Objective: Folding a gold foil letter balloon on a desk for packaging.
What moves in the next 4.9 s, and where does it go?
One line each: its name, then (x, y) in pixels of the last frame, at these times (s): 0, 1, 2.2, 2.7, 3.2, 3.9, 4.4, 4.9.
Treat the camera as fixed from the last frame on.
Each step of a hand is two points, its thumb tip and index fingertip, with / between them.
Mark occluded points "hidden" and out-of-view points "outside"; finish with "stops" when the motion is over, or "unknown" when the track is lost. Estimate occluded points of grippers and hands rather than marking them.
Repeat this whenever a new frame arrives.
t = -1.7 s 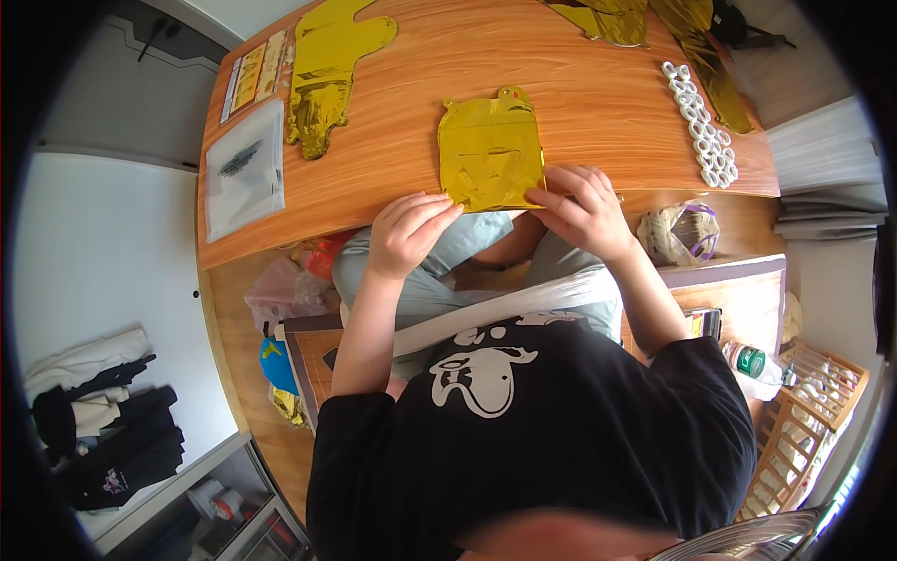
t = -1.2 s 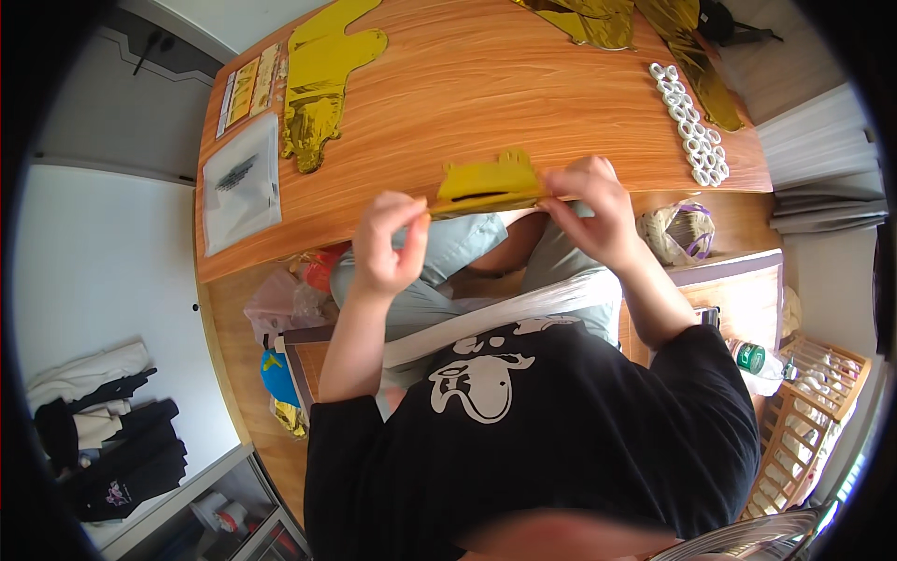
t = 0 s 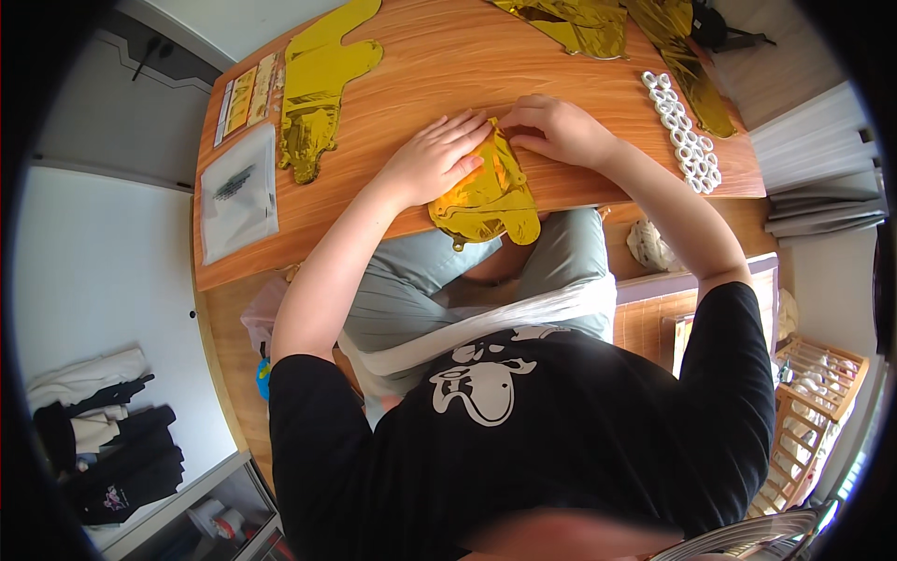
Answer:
right hand: (519, 140)/(503, 123) (508, 142)/(495, 131) (518, 157)/(503, 145) (519, 162)/(504, 152) (519, 167)/(505, 154) (531, 187)/(514, 173) (532, 184)/(516, 174) (511, 171)/(499, 161)

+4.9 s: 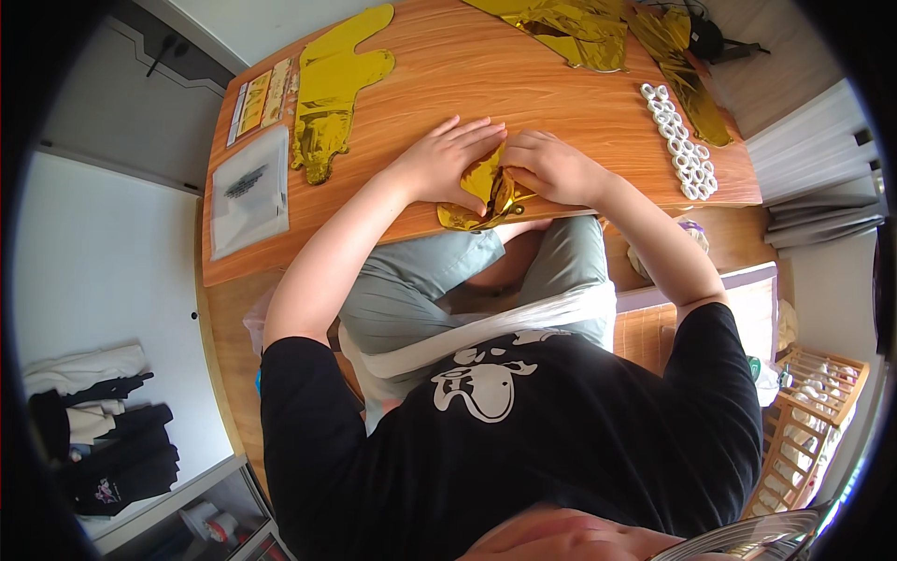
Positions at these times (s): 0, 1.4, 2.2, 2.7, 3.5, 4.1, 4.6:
gold foil letter balloon: (484, 181) (486, 165) (491, 162) (480, 154) stops
left hand: (479, 214)/(505, 131) (485, 182)/(511, 113) (490, 205)/(500, 144) (472, 203)/(475, 177) (478, 164)/(477, 123) (478, 173)/(478, 123) (458, 169)/(476, 138)
right hand: (515, 177)/(504, 167) (529, 161)/(516, 154) (537, 169)/(511, 161) (534, 163)/(508, 157) (541, 162)/(509, 156) (505, 149)/(490, 135) (506, 148)/(497, 127)

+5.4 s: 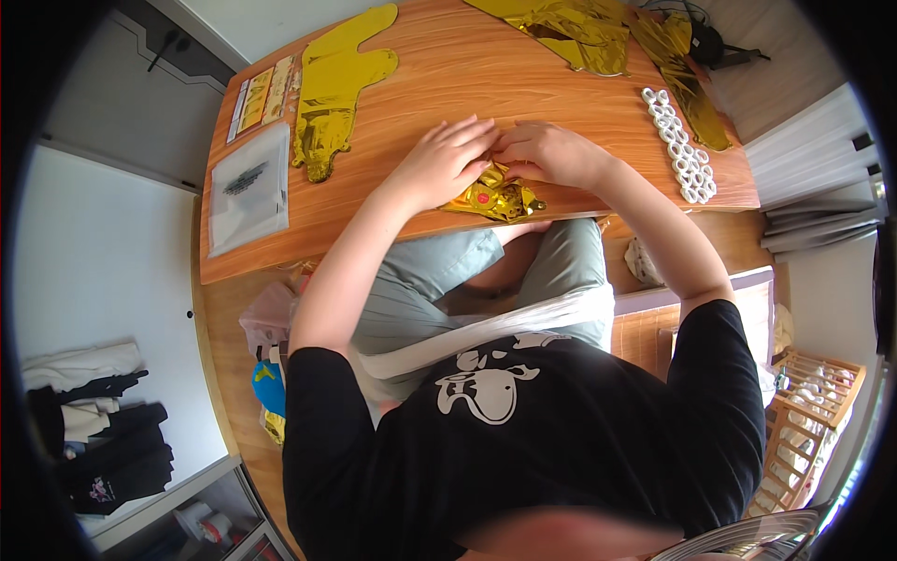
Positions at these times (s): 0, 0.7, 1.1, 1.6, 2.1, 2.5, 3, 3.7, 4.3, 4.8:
left hand: (486, 165)/(492, 131) (486, 173)/(499, 136) (484, 174)/(498, 136) (483, 172)/(499, 135) (481, 174)/(499, 134) (469, 166)/(495, 133) (469, 176)/(478, 132) (500, 243)/(489, 177) (486, 158)/(500, 131) (488, 162)/(510, 135)
right hand: (514, 175)/(501, 158) (534, 206)/(539, 196) (547, 228)/(538, 204) (539, 211)/(515, 192) (526, 176)/(520, 168) (501, 151)/(499, 143) (496, 152)/(489, 128) (516, 189)/(502, 162) (514, 200)/(502, 173) (506, 210)/(503, 173)

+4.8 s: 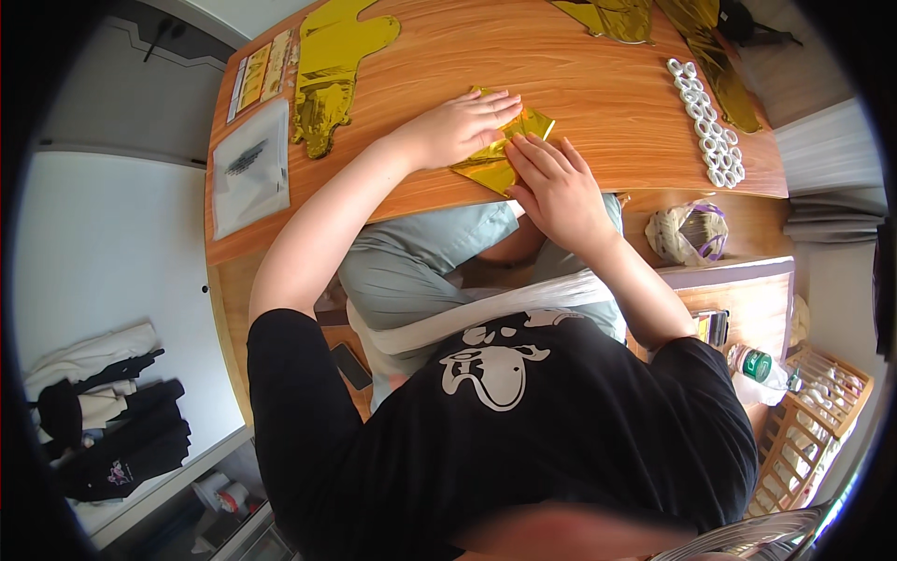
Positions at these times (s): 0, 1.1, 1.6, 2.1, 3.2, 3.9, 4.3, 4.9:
left hand: (497, 133)/(521, 104) (498, 150)/(507, 113) (502, 135)/(520, 92) (486, 91)/(497, 76) (509, 129)/(516, 95) (513, 146)/(521, 100) (511, 135)/(520, 101) (511, 145)/(521, 107)
right hand: (516, 185)/(512, 145) (521, 153)/(513, 134) (518, 138)/(512, 122) (537, 123)/(534, 100) (539, 126)/(535, 111) (548, 135)/(550, 116) (552, 169)/(542, 142) (543, 179)/(541, 143)

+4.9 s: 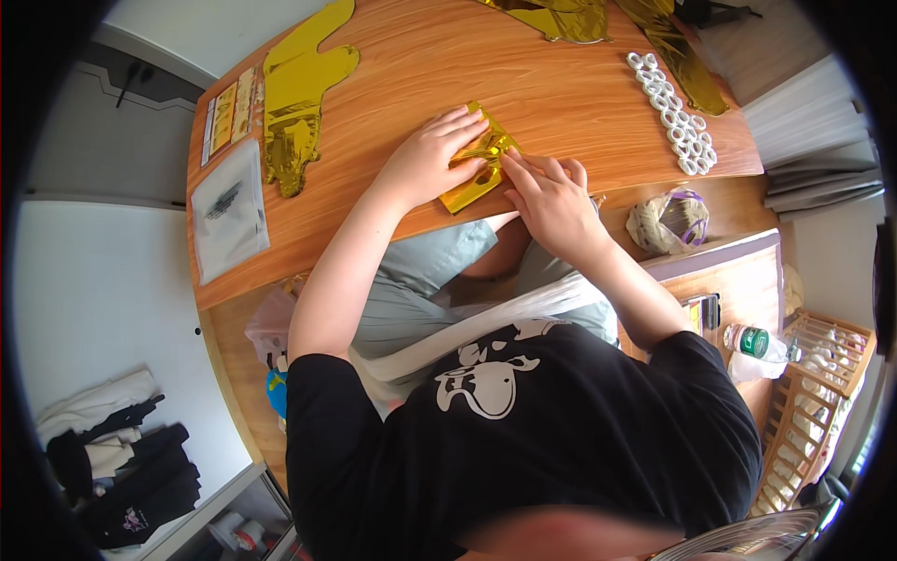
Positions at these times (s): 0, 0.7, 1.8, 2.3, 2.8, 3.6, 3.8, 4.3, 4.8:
gold foil letter balloon: (476, 157) (478, 157) (480, 157) (478, 159) (472, 159) (456, 158) (453, 157) (443, 151) (451, 144)
left hand: (480, 162)/(486, 123) (479, 160)/(487, 122) (480, 160)/(486, 121) (475, 160)/(486, 123) (474, 158)/(476, 117) (417, 103)/(399, 73) (405, 151)/(379, 140) (414, 147)/(385, 118) (425, 143)/(412, 101)
right hand: (514, 193)/(509, 157) (535, 157)/(535, 148) (495, 207)/(503, 163) (524, 149)/(513, 128) (504, 154)/(487, 141) (483, 147)/(476, 131) (475, 147)/(474, 132) (467, 121)/(480, 116) (468, 111)/(477, 107)

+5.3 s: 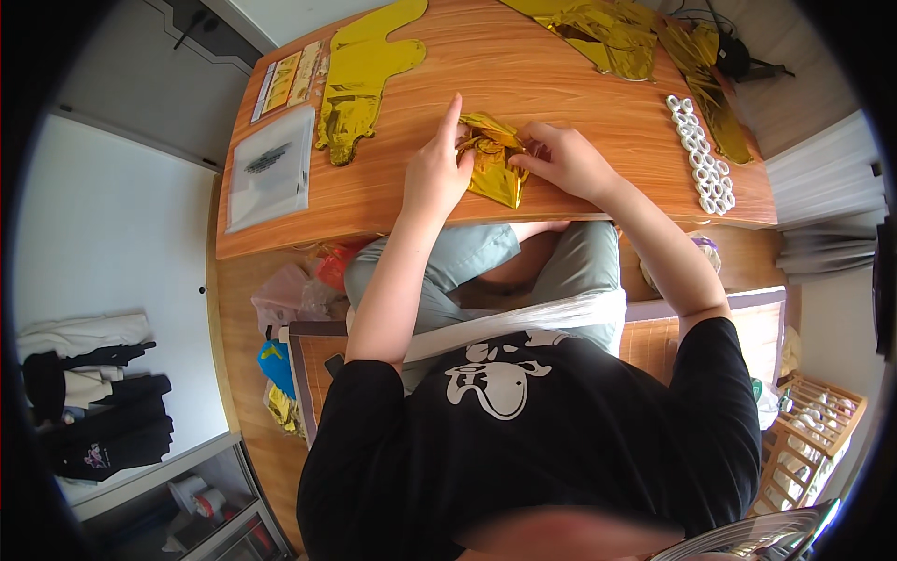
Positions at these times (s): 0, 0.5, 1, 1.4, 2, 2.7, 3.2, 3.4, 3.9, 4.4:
left hand: (471, 150)/(457, 100) (463, 151)/(456, 103) (444, 164)/(437, 124) (448, 165)/(438, 140) (447, 162)/(439, 146) (448, 166)/(460, 145) (446, 164)/(455, 139) (446, 165)/(457, 135) (453, 161)/(471, 143) (449, 165)/(452, 141)
right hand: (515, 157)/(519, 140) (510, 164)/(512, 145) (503, 166)/(507, 147) (503, 160)/(507, 144) (505, 145)/(506, 132) (512, 118)/(523, 126) (512, 121)/(523, 127) (512, 123)/(521, 126) (504, 163)/(495, 141) (493, 165)/(492, 156)

